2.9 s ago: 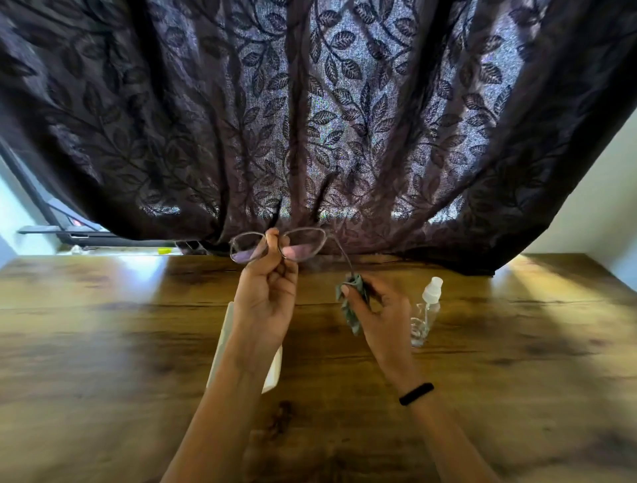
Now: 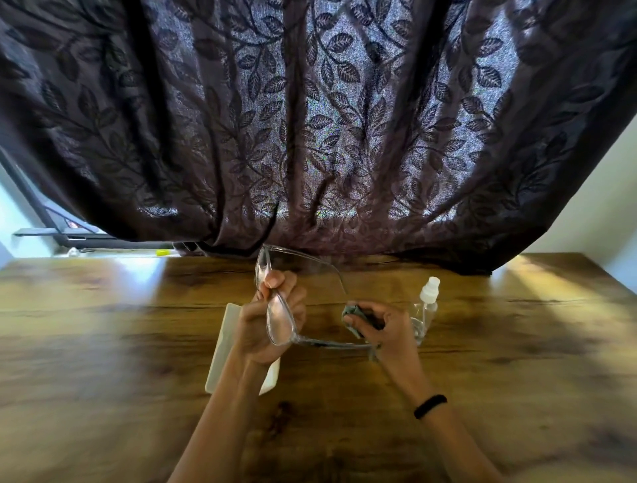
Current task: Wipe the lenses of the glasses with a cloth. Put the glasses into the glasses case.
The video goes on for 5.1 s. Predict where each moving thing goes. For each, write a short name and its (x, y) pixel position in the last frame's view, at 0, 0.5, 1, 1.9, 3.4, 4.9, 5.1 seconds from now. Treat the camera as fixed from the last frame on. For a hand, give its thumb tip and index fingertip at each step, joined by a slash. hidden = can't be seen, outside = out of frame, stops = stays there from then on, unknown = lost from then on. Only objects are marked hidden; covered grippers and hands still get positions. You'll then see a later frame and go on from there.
clear-framed eyeglasses: hidden (283, 284) (296, 294) (319, 311) (275, 323) (258, 340) (256, 340)
green cleaning cloth: (360, 320) (356, 348) stops
right hand: (343, 316)/(345, 302) (368, 323)/(355, 331) (372, 308)/(364, 312) (364, 328)/(343, 305) (319, 291)/(311, 287) (253, 296)/(261, 299) (255, 296)/(255, 298)

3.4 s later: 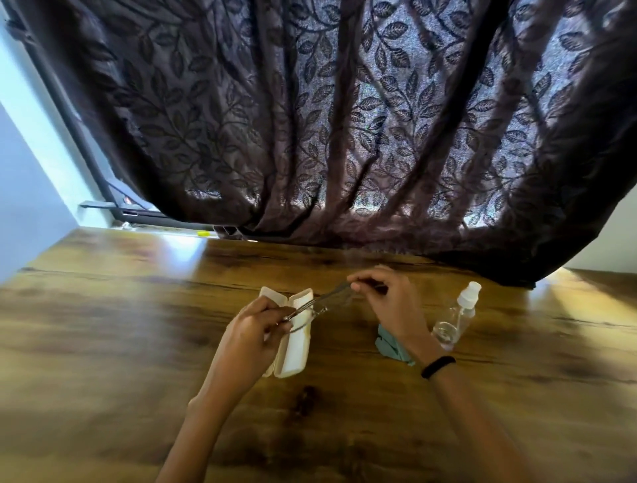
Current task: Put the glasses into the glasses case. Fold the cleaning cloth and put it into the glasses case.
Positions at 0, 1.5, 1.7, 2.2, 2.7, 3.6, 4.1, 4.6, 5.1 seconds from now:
clear-framed eyeglasses: (310, 310) (278, 324) (276, 324) (287, 322) (286, 332) (286, 330) (288, 332) (303, 341) (303, 341)
left hand: (287, 326)/(294, 311) (290, 332)/(284, 312) (287, 334)/(286, 316) (280, 331)/(285, 322) (279, 341)/(285, 332) (292, 355)/(288, 320) (291, 355)/(289, 323) (294, 349)/(289, 315) (371, 334)/(374, 312)
right hand: (353, 284)/(346, 279) (288, 282)/(294, 286) (290, 283)/(289, 285) (312, 290)/(310, 293) (307, 300)/(310, 305) (321, 304)/(314, 303) (324, 302)/(317, 303) (338, 292)/(328, 288) (390, 331)/(391, 322)

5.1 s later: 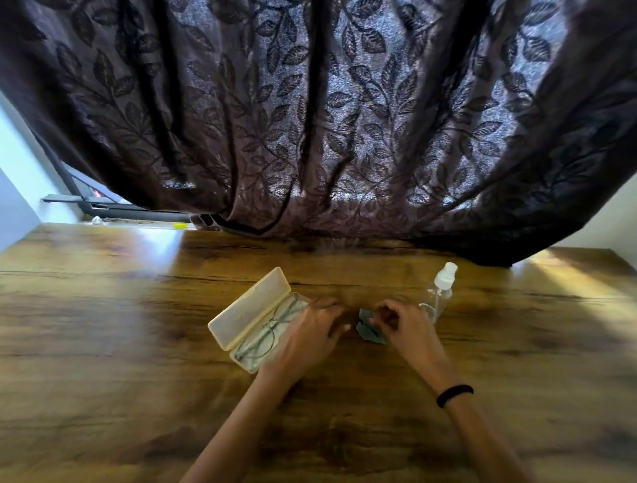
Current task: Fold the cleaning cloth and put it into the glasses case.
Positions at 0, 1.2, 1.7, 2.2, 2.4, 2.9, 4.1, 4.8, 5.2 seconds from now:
green cleaning cloth: (370, 327) (391, 327) (389, 320) (378, 316) (356, 316) (365, 321) (353, 309) (369, 302) (368, 305)
left hand: (351, 319)/(354, 297) (375, 306)/(381, 310) (380, 302)/(371, 301) (352, 296)/(359, 300) (355, 284)/(354, 293) (346, 289)/(348, 290) (328, 268)/(326, 276) (329, 269)/(332, 275) (338, 307)/(341, 304)
right hand: (370, 315)/(371, 306) (387, 291)/(380, 299) (380, 299)/(377, 295) (385, 289)/(379, 293) (360, 317)/(366, 308) (384, 295)/(379, 294) (386, 293)/(384, 287) (404, 271)/(397, 274) (399, 301)/(394, 303)

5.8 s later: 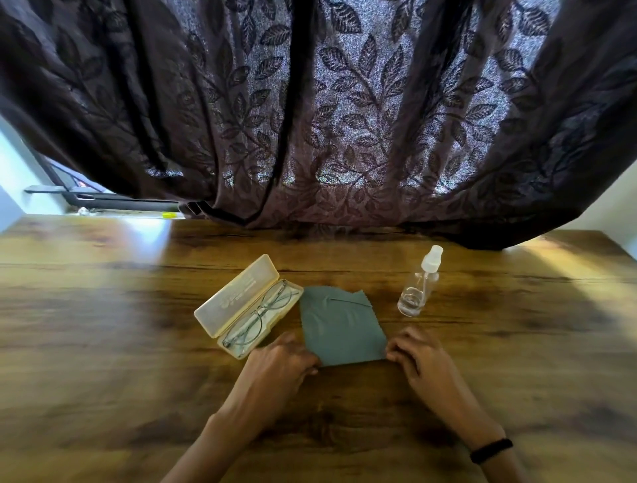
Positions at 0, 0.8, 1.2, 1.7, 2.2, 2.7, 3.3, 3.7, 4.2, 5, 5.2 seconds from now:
green cleaning cloth: (340, 326) (341, 337) (340, 337) (342, 336) (343, 338) (343, 332) (346, 345) stops
left hand: (320, 359)/(327, 354) (353, 282)/(357, 280) (358, 300)/(361, 297) (351, 290)/(351, 287) (344, 290)/(344, 281) (322, 302)/(320, 287) (317, 322)/(316, 313) (307, 374)/(316, 364) (310, 384)/(317, 373) (309, 382)/(313, 375) (310, 378)/(310, 372)
right hand: (389, 351)/(382, 351) (375, 350)/(368, 345) (377, 352)/(373, 350) (378, 298)/(368, 297) (347, 283)/(346, 287) (360, 281)/(358, 283) (377, 316)/(370, 310) (386, 361)/(377, 353) (390, 377)/(379, 364) (387, 370)/(381, 368) (389, 369)/(382, 369)

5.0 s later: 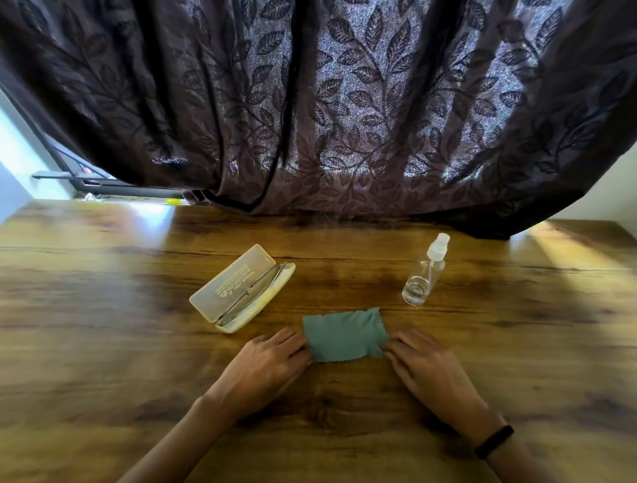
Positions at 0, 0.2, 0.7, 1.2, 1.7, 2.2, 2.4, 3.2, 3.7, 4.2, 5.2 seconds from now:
green cleaning cloth: (344, 336) (345, 336) (344, 335) (346, 328) (357, 328) (330, 326) (315, 328) (319, 327) stops
left hand: (308, 367)/(313, 360) (308, 362)/(310, 357) (308, 336)/(308, 328) (315, 305)/(316, 298) (340, 339)/(362, 318) (296, 323)/(309, 307) (291, 325)/(305, 305) (310, 319)/(312, 303) (312, 316)/(316, 305) (316, 325)/(321, 314) (315, 328)/(315, 306)
right hand: (386, 357)/(380, 355) (388, 356)/(381, 356) (388, 341)/(383, 339) (383, 309)/(376, 309) (374, 326)/(380, 322) (343, 306)/(351, 300) (309, 309)/(318, 299) (334, 314)/(341, 312) (330, 328)/(335, 311) (333, 328)/(327, 304) (328, 324)/(342, 320)

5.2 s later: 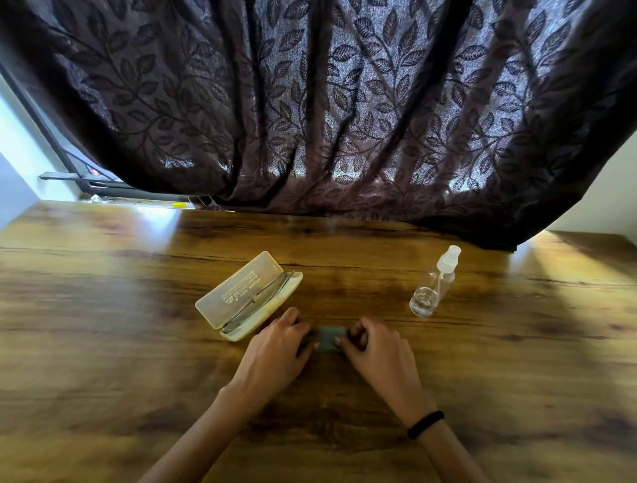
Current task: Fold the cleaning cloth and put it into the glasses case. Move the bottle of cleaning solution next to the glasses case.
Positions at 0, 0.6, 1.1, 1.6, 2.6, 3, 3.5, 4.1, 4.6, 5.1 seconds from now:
green cleaning cloth: (329, 338) (320, 330) (289, 296) (278, 311) (287, 308) (287, 308) hidden hidden hidden hidden
cream plastic glasses case: (249, 297) (253, 296) (262, 308) (266, 313) (286, 319) (283, 324) stops
clear spray bottle with white nozzle: (435, 283) (435, 283) (435, 283) (435, 283) (435, 283) (435, 283) (435, 283) (435, 283) (405, 258) (316, 247)
left hand: (322, 338)/(322, 315) (240, 259)/(235, 257) (257, 274)/(255, 273) (260, 283)/(261, 273) (300, 323)/(283, 275) (313, 331)/(276, 263) (306, 317)/(269, 265) (426, 282)/(420, 259) (401, 260)/(410, 247) (314, 244)/(319, 242)
right hand: (335, 335)/(349, 330) (327, 314)/(332, 309) (298, 279)/(303, 274) (285, 288)/(287, 282) (322, 293)/(311, 282) (327, 290)/(317, 276) (336, 294)/(329, 280) (448, 287)/(467, 278) (396, 278)/(406, 257) (317, 260)/(320, 246)

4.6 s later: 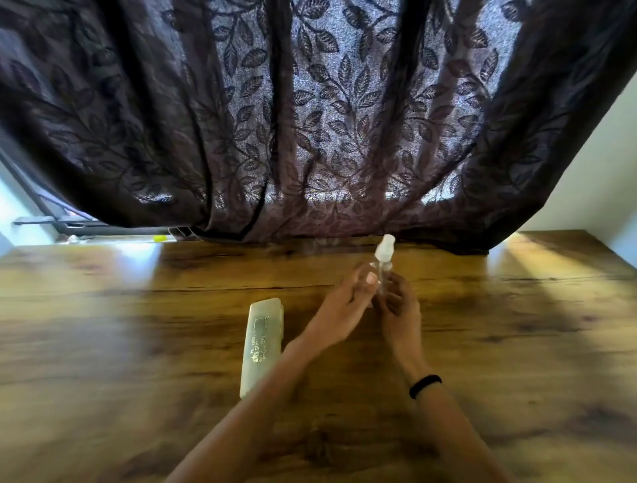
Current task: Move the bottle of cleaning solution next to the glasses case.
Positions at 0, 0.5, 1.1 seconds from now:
clear spray bottle with white nozzle: (380, 272) (295, 269) (295, 271)
left hand: (375, 275)/(383, 261) (292, 266)/(297, 264) (292, 272)/(289, 267)
right hand: (375, 292)/(383, 270) (298, 281)/(299, 267) (300, 290)/(301, 268)

